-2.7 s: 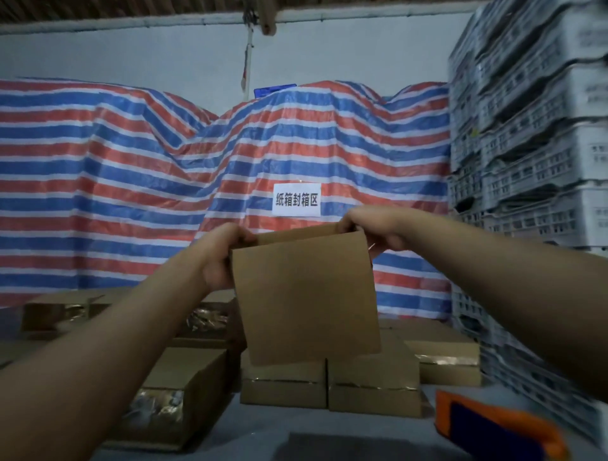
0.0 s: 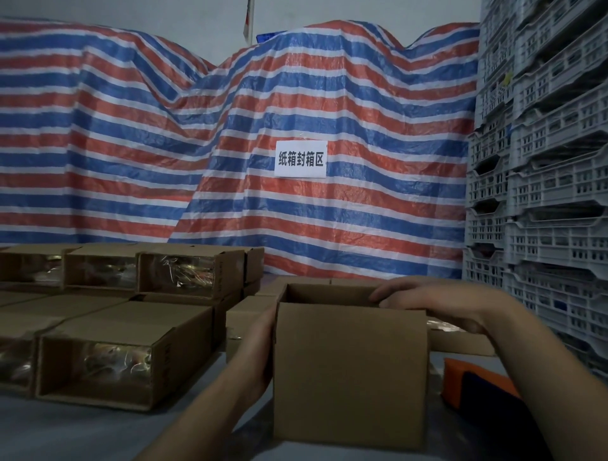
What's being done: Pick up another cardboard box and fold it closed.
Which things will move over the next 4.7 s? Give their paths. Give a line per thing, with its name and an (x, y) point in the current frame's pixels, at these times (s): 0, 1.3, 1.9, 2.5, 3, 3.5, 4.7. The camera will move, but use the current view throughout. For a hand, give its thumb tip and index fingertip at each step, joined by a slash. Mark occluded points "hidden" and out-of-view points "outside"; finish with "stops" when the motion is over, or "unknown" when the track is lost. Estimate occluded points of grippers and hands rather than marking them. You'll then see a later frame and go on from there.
brown cardboard box: (350, 366) (348, 368) (353, 369) (350, 377) (352, 382) (351, 381) (350, 391)
orange and blue tape dispenser: (489, 399) (489, 399) (489, 399) (489, 399) (489, 399) (489, 399) (525, 422)
left hand: (284, 308)/(299, 313) (299, 307)/(307, 292) (290, 302)/(310, 309) (294, 316)/(310, 318) (294, 318)/(306, 301) (290, 317)/(305, 318) (393, 349)/(372, 318)
right hand: (378, 308)/(365, 302) (383, 321)/(374, 338) (392, 313)/(376, 328) (397, 301)/(374, 312) (387, 326)/(377, 306) (387, 311)/(370, 314) (466, 385)/(501, 388)

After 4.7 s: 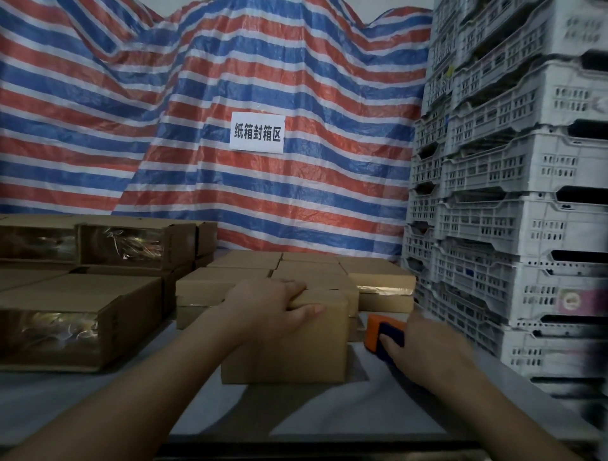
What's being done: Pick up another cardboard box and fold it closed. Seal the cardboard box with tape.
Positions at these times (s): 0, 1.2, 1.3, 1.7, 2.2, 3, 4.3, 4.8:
orange and blue tape dispenser: (404, 347) (299, 248) (297, 250) (296, 249) (325, 258) (311, 266) (314, 269) (346, 262)
left hand: (321, 305)/(309, 282) (232, 230)/(263, 250) (240, 230)/(260, 245) (251, 249)/(259, 249) (232, 271)/(243, 256) (214, 290)/(218, 290) (245, 284)/(236, 304) (246, 286)/(238, 304)
right hand: (381, 332)/(406, 332) (296, 204)/(297, 236) (293, 204)/(294, 236) (291, 204)/(292, 234) (307, 222)/(319, 244) (288, 251)/(291, 257) (296, 260)/(290, 261) (317, 240)/(329, 249)

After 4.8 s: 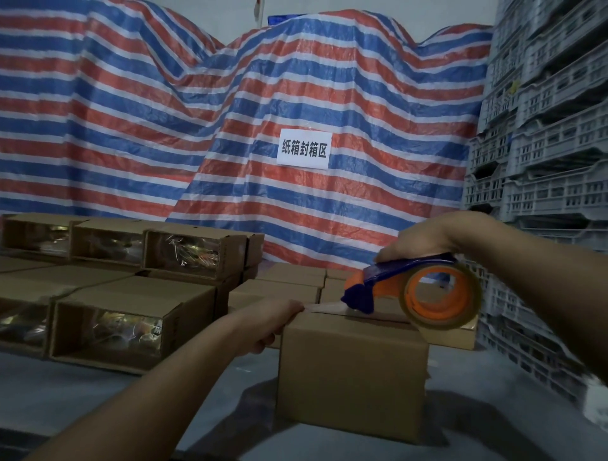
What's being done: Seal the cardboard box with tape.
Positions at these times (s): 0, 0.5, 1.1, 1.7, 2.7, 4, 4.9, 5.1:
brown cardboard box: (352, 375) (352, 373) (356, 376) (364, 371) (355, 374) (354, 372) (484, 237) (500, 263)
orange and blue tape dispenser: (418, 290) (473, 319) (464, 325) (482, 355) (492, 378) (520, 423) stops
left hand: (302, 304)/(294, 323) (300, 305)/(294, 326) (413, 340)/(391, 321) (431, 348)/(405, 291) (441, 387)/(434, 332) (434, 374)/(422, 298) (443, 203)/(418, 208) (462, 237)/(439, 242)
right hand: (377, 261)/(392, 273) (423, 281)/(437, 300) (431, 287)/(440, 295) (450, 307)/(463, 328) (459, 327)/(483, 328) (418, 284)/(394, 281) (517, 206)/(513, 213) (524, 231)/(510, 245)

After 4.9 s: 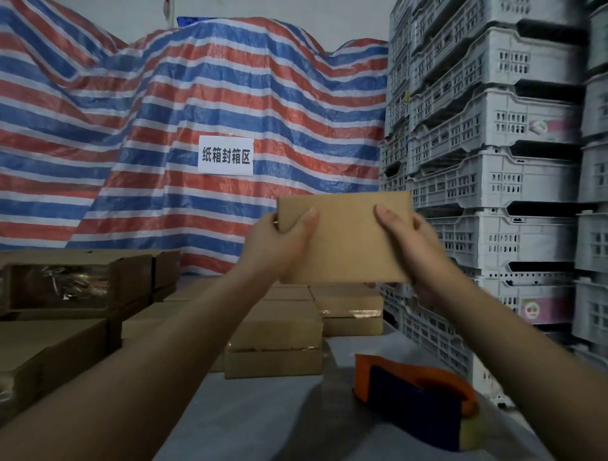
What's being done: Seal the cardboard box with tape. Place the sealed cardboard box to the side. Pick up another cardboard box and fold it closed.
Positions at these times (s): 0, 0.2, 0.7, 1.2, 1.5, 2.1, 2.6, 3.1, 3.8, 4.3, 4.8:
brown cardboard box: (346, 238) (376, 257) (368, 335) (364, 332) (357, 327) (360, 325) (360, 325) (360, 325) (360, 325) hidden hidden
taped brown cardboard box: (274, 338) (274, 338) (274, 338) (274, 338) (274, 338) (274, 338) (264, 326) (229, 335) (229, 335) hidden hidden
left hand: (314, 209)/(299, 215) (346, 237)/(333, 242) (341, 305)/(331, 309) (348, 333)/(336, 303) (349, 321)/(331, 308) (278, 283)/(274, 274) (250, 317)/(236, 306) (146, 310)/(131, 338) outside (9, 276)/(12, 236) (9, 256)/(23, 251)
right hand: (372, 208)/(379, 212) (395, 226)/(390, 238) (381, 299)/(380, 319) (377, 348)/(369, 304) (367, 334)/(362, 297) (319, 285)/(314, 273) (292, 329)/(295, 298) (181, 316)/(187, 332) (84, 277)/(85, 297) (94, 267)/(99, 250) (107, 252)/(97, 255)

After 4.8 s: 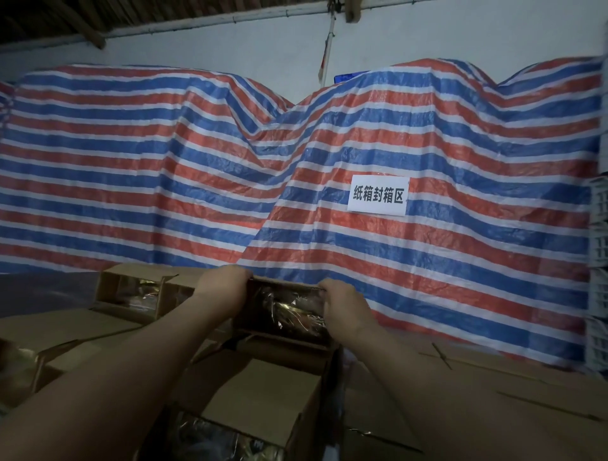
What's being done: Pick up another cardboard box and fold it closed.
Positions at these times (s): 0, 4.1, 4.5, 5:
brown cardboard box: (283, 309) outside outside outside
left hand: (245, 284)/(252, 281) (452, 405)/(501, 441) (518, 440)/(511, 441) (500, 445)/(499, 439)
right hand: (326, 295)/(314, 295) outside outside outside

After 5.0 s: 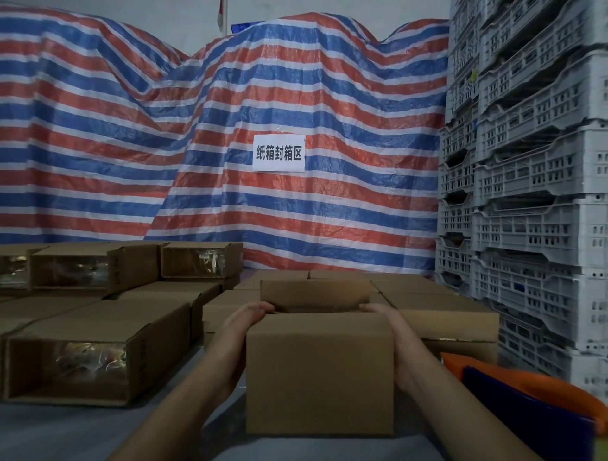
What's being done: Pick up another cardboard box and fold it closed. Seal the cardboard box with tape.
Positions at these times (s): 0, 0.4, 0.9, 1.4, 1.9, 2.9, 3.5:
left hand: (267, 306)/(276, 306) (266, 308)/(255, 280) (259, 309)/(272, 304) (258, 310)/(273, 311) (342, 286)/(341, 297) (337, 295)/(331, 300) (342, 311)/(334, 302)
right hand: (357, 301)/(345, 322) (356, 307)/(344, 309) (358, 309)/(344, 302) (355, 309)/(344, 303) (356, 308)/(344, 302) (336, 313)/(324, 305) (434, 329)/(443, 336)

